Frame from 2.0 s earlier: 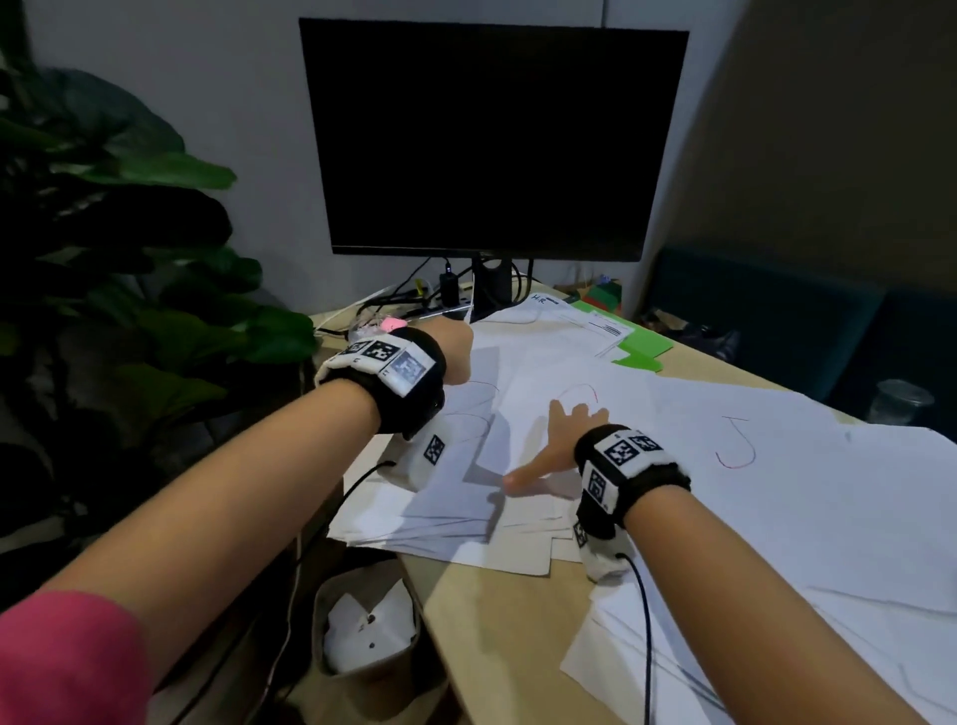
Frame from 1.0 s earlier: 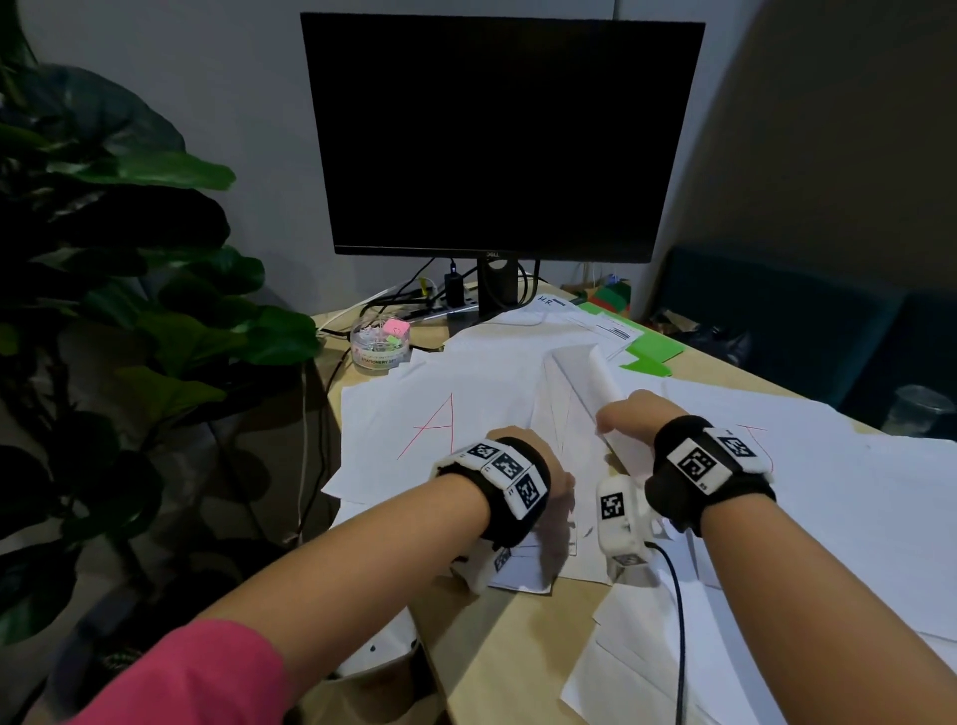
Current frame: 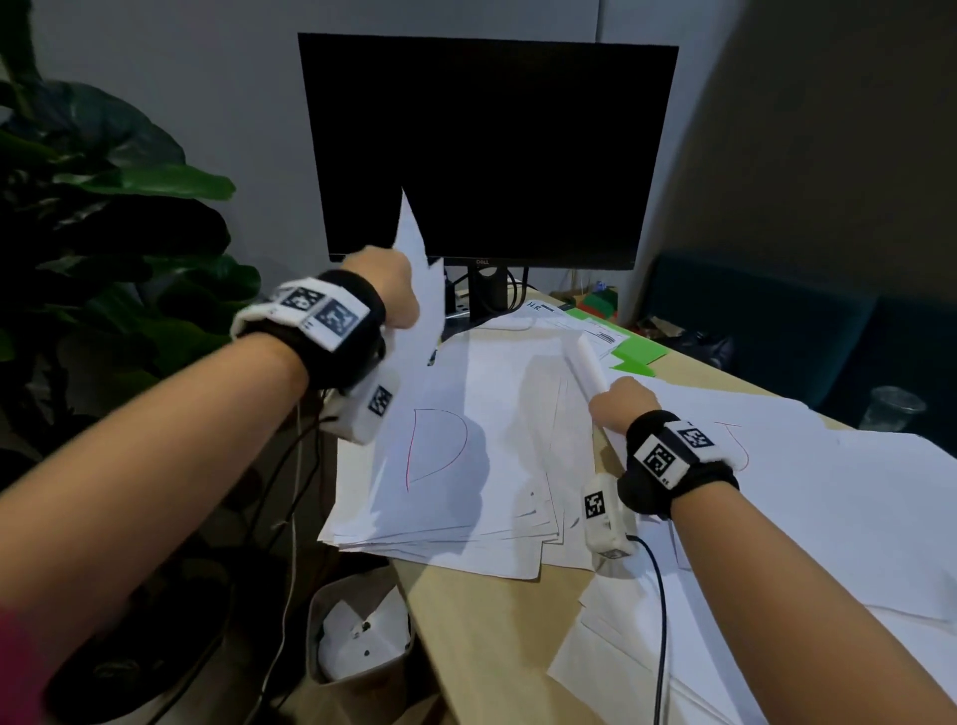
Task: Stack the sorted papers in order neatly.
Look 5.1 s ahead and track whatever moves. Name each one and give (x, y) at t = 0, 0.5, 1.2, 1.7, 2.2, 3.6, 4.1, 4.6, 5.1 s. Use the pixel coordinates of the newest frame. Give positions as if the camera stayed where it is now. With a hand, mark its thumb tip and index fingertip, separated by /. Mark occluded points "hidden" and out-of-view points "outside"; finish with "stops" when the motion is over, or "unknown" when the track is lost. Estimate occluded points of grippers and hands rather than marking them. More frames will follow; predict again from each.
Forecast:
white sheet marked A: (410, 329) (415, 310) (452, 385) (468, 410) (380, 360) (384, 374) (382, 352) (391, 355) (392, 353)
white sheet marked C: (595, 381) (514, 393) (547, 422) (504, 432) (408, 354) hidden hidden hidden hidden
white sheet marked D: (446, 445) (446, 445) (446, 445) (446, 445) (446, 445) (406, 405) (392, 324) (402, 327) (403, 319)
white sheet marked G: hidden hidden hidden hidden hidden hidden hidden (530, 426) (535, 393)
left hand: (396, 311)/(387, 309) (400, 308)/(411, 286) (499, 422)/(493, 434) (485, 389)/(480, 403) (375, 341)/(386, 334) (380, 349)/(385, 346) (363, 317)/(369, 310) (368, 318)/(375, 317) (368, 318)/(375, 319)
right hand: (599, 406)/(608, 403) (492, 457)/(491, 443) (580, 476)/(587, 460) (494, 404)/(489, 410) (499, 475)/(525, 472) (498, 418)/(515, 425) (529, 476)/(545, 471) (555, 437)/(553, 439) (623, 410)/(625, 400)

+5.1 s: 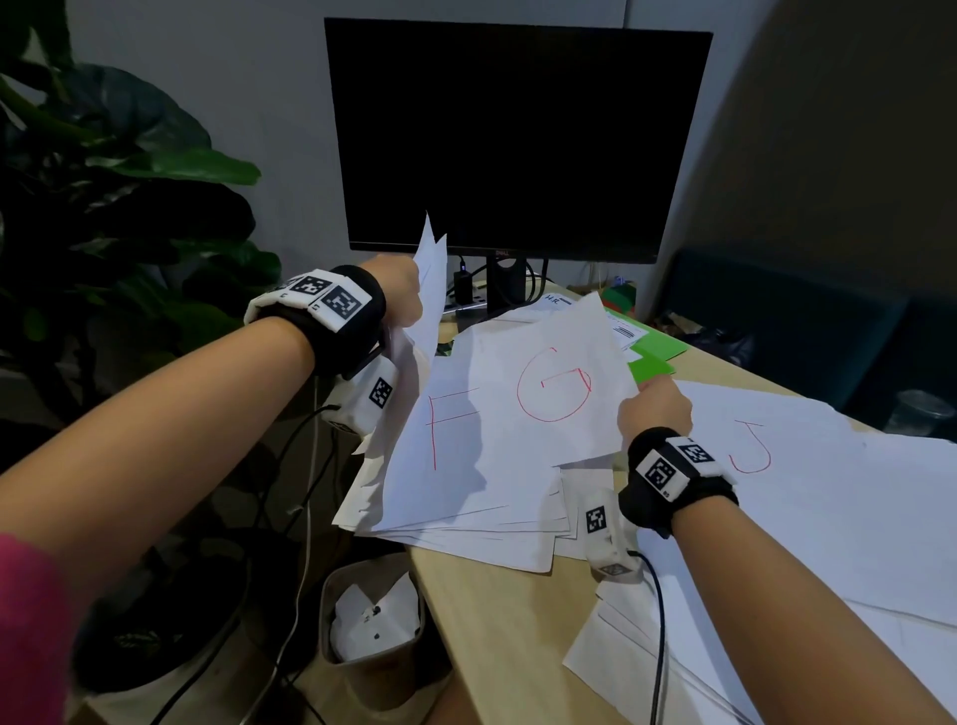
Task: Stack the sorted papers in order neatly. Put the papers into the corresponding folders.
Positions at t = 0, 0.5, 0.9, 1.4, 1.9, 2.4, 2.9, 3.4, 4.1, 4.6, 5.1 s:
white sheet marked A: (413, 341) (437, 365) (489, 422) (512, 460) (457, 395) (470, 452) (475, 446) (433, 410) (408, 401) (394, 393) (438, 415)
white sheet marked G: (553, 386) (534, 410) (541, 432) (557, 446) (527, 427) (531, 436) (512, 450) (478, 385) (452, 371) (441, 363) (469, 379)
white sheet marked H: hidden hidden hidden hidden hidden hidden hidden (519, 457) (519, 457) (476, 439) (480, 417)
left hand: (390, 305)/(397, 307) (426, 333)/(429, 334) (503, 370)/(512, 347) (534, 408)/(526, 419) (444, 369)/(437, 367) (484, 421)/(475, 432) (525, 393)/(493, 415) (436, 382)/(431, 383) (408, 369)/(403, 366) (398, 363)/(393, 361) (456, 369)/(468, 372)
right hand: (643, 406)/(645, 395) (611, 436)/(607, 432) (596, 471)/(591, 475) (643, 463)/(647, 476) (577, 470)/(585, 466) (569, 459)/(565, 429) (507, 426)/(503, 411) (553, 453)/(552, 449) (506, 475)/(535, 467) (544, 451)/(540, 449) (490, 380)/(470, 400)

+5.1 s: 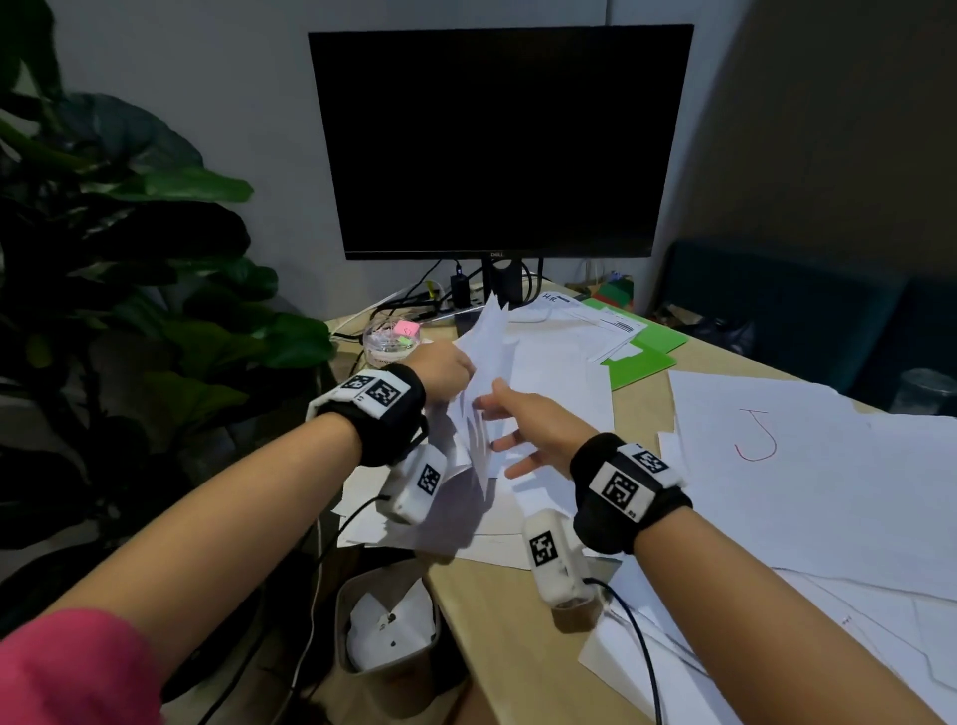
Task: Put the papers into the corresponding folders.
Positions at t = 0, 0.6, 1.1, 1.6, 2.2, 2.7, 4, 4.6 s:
white sheet marked A: (443, 419) (414, 389) (421, 399) (478, 441) (481, 446) (485, 445) (467, 435) (477, 439)
white sheet marked H: (484, 419) (447, 345) (455, 351) hidden hidden hidden hidden hidden
white sheet marked I: (546, 381) (546, 381) (500, 440) (514, 438) (512, 419) (517, 421) (500, 415) (507, 411)
white sheet marked J: (757, 435) (757, 435) (757, 435) (757, 435) (773, 418) (766, 444) stops
left hand: (458, 372)/(471, 375) (427, 360)/(437, 333) (437, 373)/(446, 341) (516, 384)/(509, 413) (499, 416)/(491, 419) (501, 417)/(491, 416) (481, 406)/(477, 408) (489, 409)/(487, 412)
right hand: (492, 381)/(473, 403) (518, 474)/(553, 481) (542, 472)/(566, 466) (513, 416)/(520, 425) (651, 411)/(671, 413) (763, 496)/(815, 504) (782, 501)/(835, 504) (786, 507)/(815, 505)

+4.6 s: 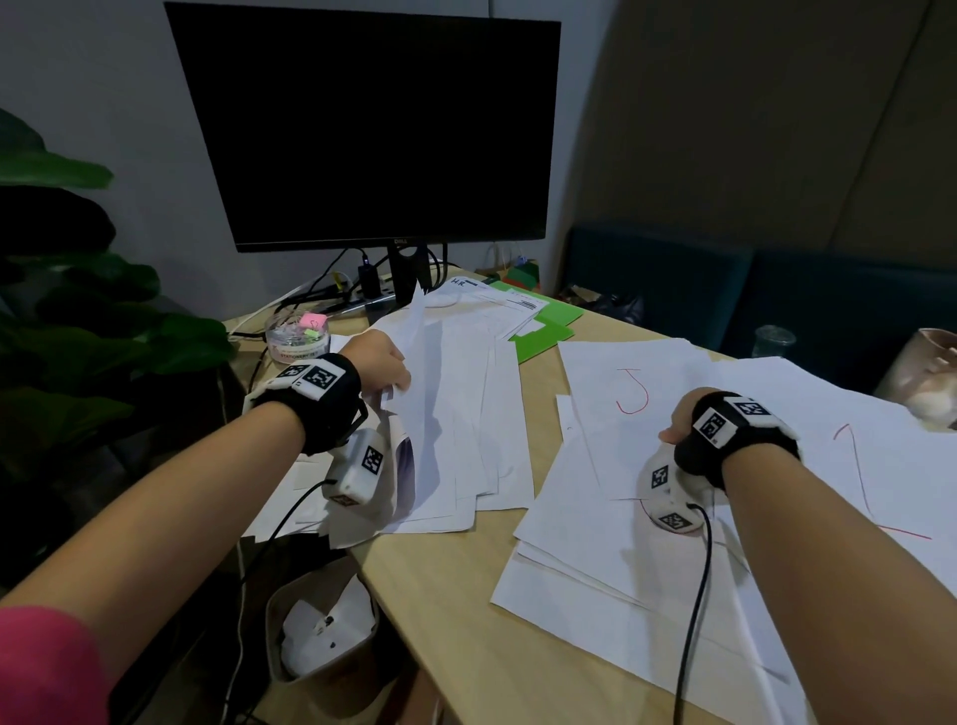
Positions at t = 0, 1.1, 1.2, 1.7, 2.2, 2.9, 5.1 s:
white sheet marked A: (389, 419) (331, 382) (329, 386) (365, 400) (410, 418) (400, 402) (434, 386)
white sheet marked I: (416, 389) (366, 351) (364, 355) (403, 392) hidden hidden hidden
white sheet marked J: (636, 393) (516, 285) (491, 322) (451, 390) (473, 409) hidden hidden
left hand: (398, 389)/(396, 392) (356, 345)/(354, 342) (355, 345)/(353, 341) (380, 367)/(380, 369) (423, 380)/(419, 384) (355, 386)/(313, 374) (376, 409)/(337, 390)
right hand: (660, 443)/(682, 438) (539, 313)/(552, 298) (511, 340)/(516, 327) (465, 371)/(499, 391) (515, 420)/(525, 412) (507, 403)/(514, 409) (508, 405)/(509, 394)

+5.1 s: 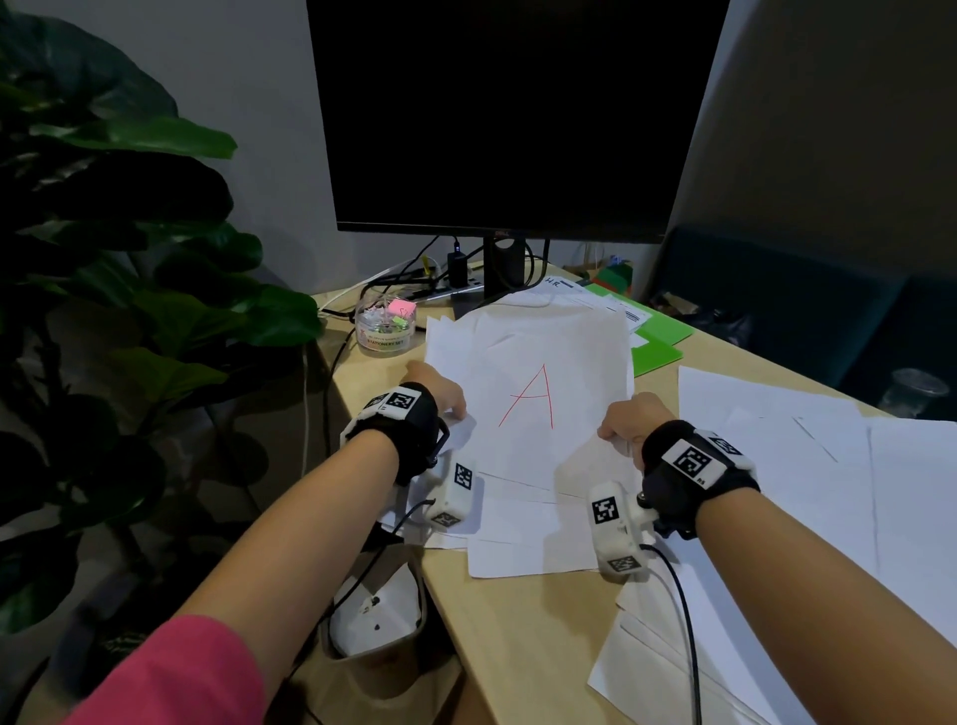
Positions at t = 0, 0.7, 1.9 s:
left hand: (464, 415)/(424, 386) (481, 403)/(427, 350) (771, 483)/(728, 458)
right hand: (609, 432)/(614, 421) (620, 420)/(630, 418) (859, 532)/(890, 553)

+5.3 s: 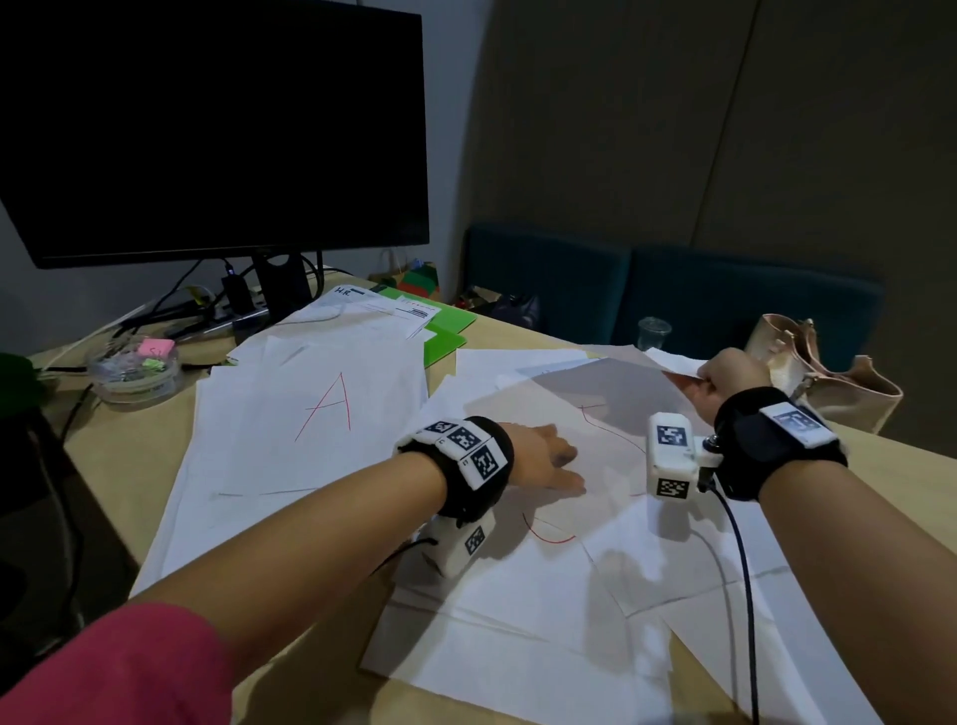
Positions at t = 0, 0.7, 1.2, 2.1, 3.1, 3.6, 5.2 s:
white sheet marked 1: (613, 389) (581, 411) (556, 429) (421, 418) (418, 421) (494, 444) (695, 575)
white sheet marked 2: (591, 433) (555, 422) (556, 427) (559, 436) (584, 398) (599, 284) (490, 285)
left hand: (587, 483)/(571, 453) (508, 443)/(485, 366) (490, 413)/(470, 421) (339, 425)/(326, 427) (336, 432)/(324, 437) (413, 417)/(408, 396) (446, 253)/(453, 203)

